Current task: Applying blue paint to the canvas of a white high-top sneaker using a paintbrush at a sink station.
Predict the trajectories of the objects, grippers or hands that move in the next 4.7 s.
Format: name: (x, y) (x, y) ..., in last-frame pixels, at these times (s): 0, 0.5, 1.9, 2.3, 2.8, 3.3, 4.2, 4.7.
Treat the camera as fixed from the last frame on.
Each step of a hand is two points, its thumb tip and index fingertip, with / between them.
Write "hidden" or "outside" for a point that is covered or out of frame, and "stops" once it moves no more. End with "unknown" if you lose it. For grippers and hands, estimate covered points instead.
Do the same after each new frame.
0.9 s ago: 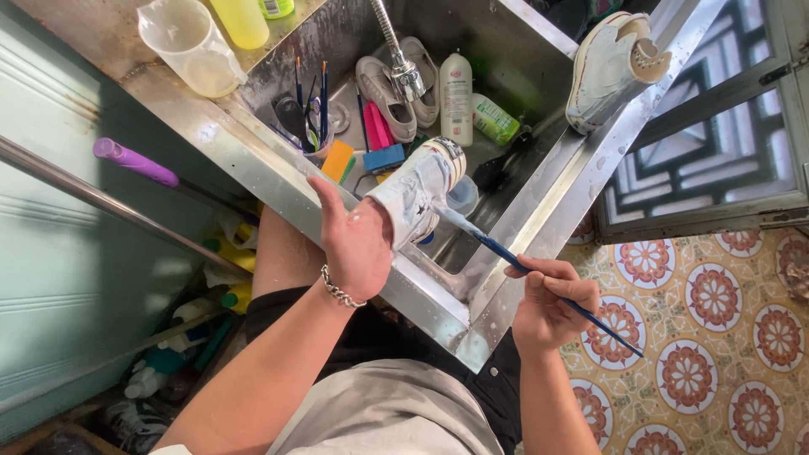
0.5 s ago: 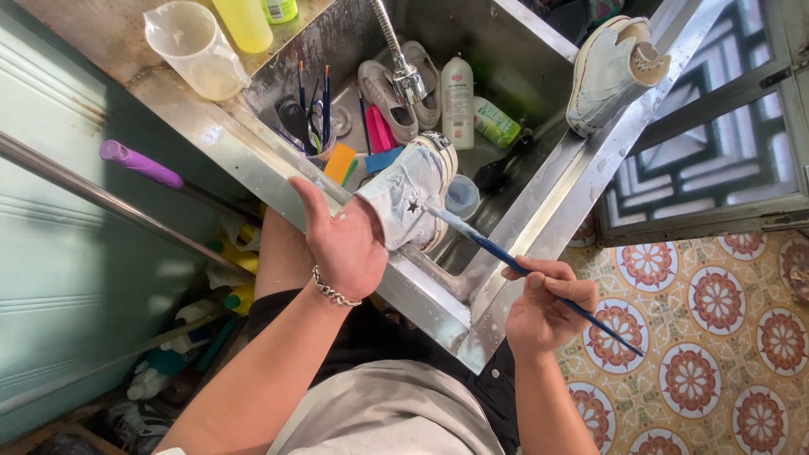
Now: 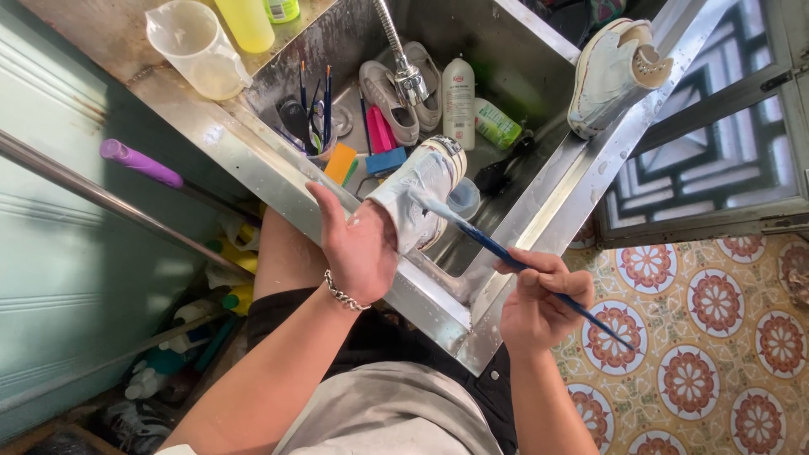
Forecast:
white high-top sneaker: (418, 193) (403, 169) (396, 225) (400, 223) (406, 221) (542, 233) outside hidden
long blue paintbrush: (521, 269) (554, 210) (463, 175) (529, 220) (579, 263) (623, 274) outside (756, 117)
left hand: (315, 171)/(414, 158) (324, 183)/(385, 153) (407, 342)/(372, 300) (401, 346)/(382, 297) (405, 327)/(434, 260) (576, 372)/(572, 257) outside/(774, 260) (723, 143)/(701, 99)
right hand: (530, 273)/(541, 284) (547, 194)/(556, 207) (451, 170)/(467, 174) (505, 208)/(521, 217) (566, 261)/(574, 255) (538, 310)/(563, 289) (674, 339)/outside (721, 105)/(703, 107)

